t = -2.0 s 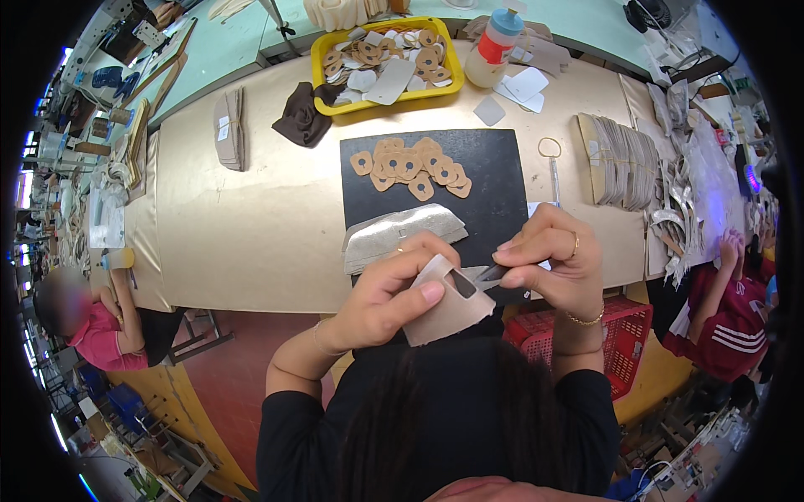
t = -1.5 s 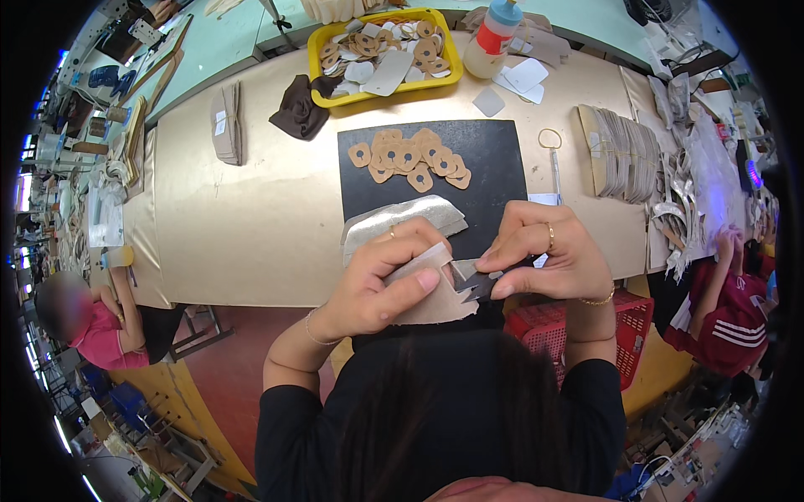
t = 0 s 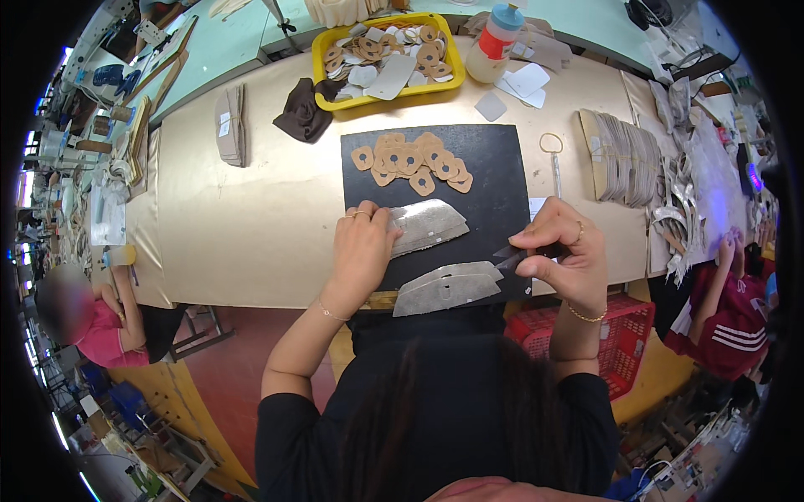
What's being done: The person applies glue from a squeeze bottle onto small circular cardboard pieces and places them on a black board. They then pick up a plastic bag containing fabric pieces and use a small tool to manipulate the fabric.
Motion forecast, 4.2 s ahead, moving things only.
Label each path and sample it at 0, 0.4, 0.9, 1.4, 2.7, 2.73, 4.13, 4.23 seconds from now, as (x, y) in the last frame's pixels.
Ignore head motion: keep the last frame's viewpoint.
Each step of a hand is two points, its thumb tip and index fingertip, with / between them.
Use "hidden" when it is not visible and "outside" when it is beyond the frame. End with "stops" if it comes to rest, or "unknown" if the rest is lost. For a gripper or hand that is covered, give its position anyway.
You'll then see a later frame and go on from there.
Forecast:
black thread snips: (521, 255) (550, 225) (513, 278) (486, 229) (484, 236) (485, 236) (488, 236) (495, 234)
silver and beige fabric piece: (417, 223) (445, 278) (444, 221) (421, 240) (432, 233) stops
left hand: (395, 232)/(385, 220) (416, 282)/(418, 270) (422, 231)/(425, 208) (428, 243)/(436, 229) (440, 257)/(440, 241) (440, 257)/(440, 240) (429, 255)/(434, 238) (428, 256)/(434, 237)
right hand: (512, 274)/(517, 243) (527, 276)/(529, 192) (464, 272)/(471, 230) (470, 250)/(476, 207) (479, 248)/(484, 221) stops

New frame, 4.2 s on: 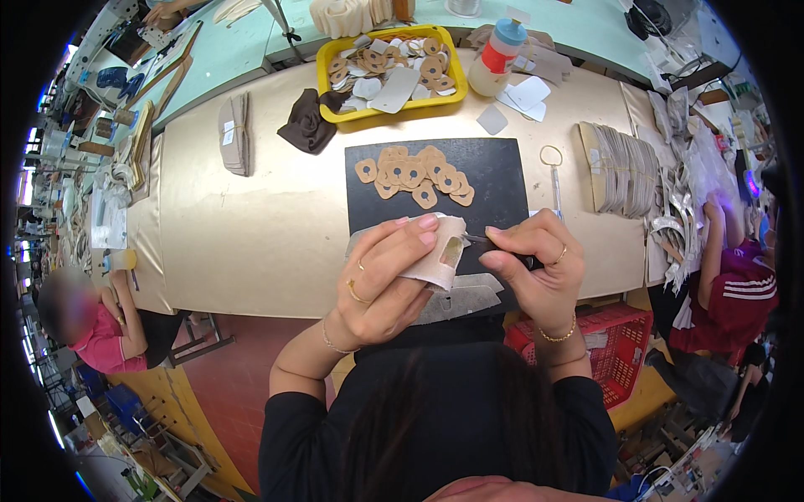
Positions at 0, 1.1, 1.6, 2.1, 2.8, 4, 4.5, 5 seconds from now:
black thread snips: (498, 248) (499, 247) (485, 259) stops
silver and beige fabric piece: (440, 251) (445, 250) (432, 267) (434, 272) (437, 276) (459, 298) stops
left hand: (432, 270)/(438, 252) (432, 266)/(435, 259) (429, 276)/(437, 271) (429, 281)/(444, 274) (427, 288)/(447, 280) (443, 304)/(449, 265) (442, 305)/(457, 267) (443, 306)/(460, 266)
right hand: (478, 260)/(491, 232) (482, 268)/(493, 231) (480, 280)/(482, 238) (484, 282)/(483, 246) (483, 282)/(482, 250) (483, 279)/(486, 246) stops

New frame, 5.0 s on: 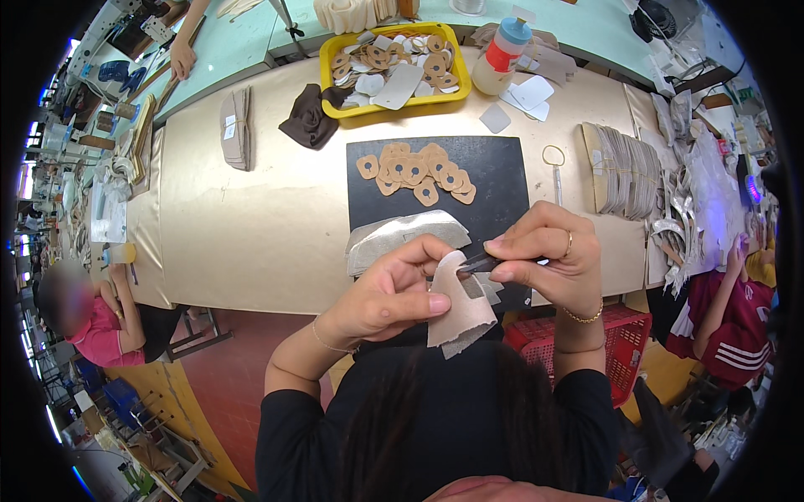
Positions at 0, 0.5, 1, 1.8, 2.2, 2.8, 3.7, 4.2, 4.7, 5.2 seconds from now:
black thread snips: (487, 262) (494, 264) (547, 213) (597, 247) (589, 259) (563, 248) (517, 238) (496, 210) (502, 210) (475, 235)
silver and beige fabric piece: (457, 302) (461, 309) (468, 311) (452, 282) (446, 290) stops
left hand: (443, 304)/(461, 264) (445, 307)/(466, 267) (404, 252)/(457, 275) (405, 278)/(415, 244) (401, 268)/(402, 239) (398, 241)/(394, 232) (426, 240)/(419, 226) (431, 234)/(426, 225) (428, 244)/(420, 233) (427, 245)/(415, 236)
right hand: (490, 279)/(491, 249) (493, 282)/(495, 251) (533, 232)/(535, 209) (584, 265)/(584, 232) (576, 278)/(577, 245) (548, 269)/(548, 240) (500, 244)/(499, 224) (488, 219)/(485, 200) (473, 232)/(479, 203) (461, 253)/(464, 232)

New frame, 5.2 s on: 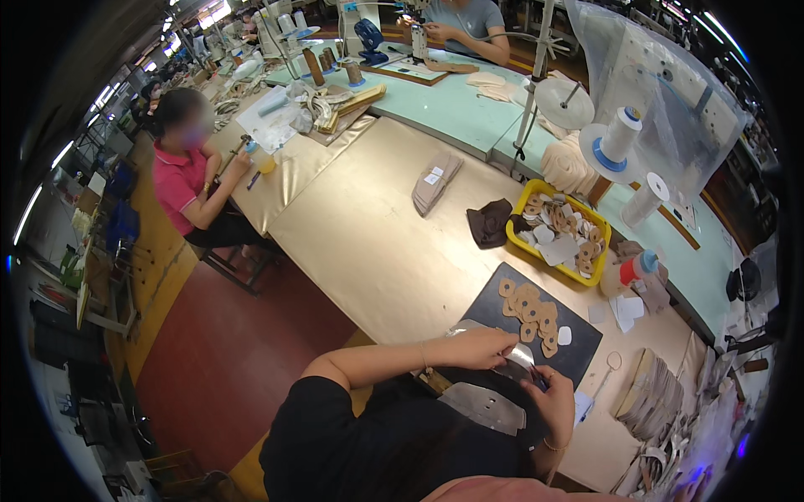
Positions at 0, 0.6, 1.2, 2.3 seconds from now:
black thread snips: (539, 378) (540, 372) (549, 364) (543, 334)
left hand: (504, 364)/(501, 353) (502, 364)/(494, 344) (501, 354)/(495, 343) (102, 477)/(104, 471)
right hand: (522, 383)/(532, 372) (528, 370)/(536, 371) (538, 358)/(545, 361) (538, 340)/(543, 335)

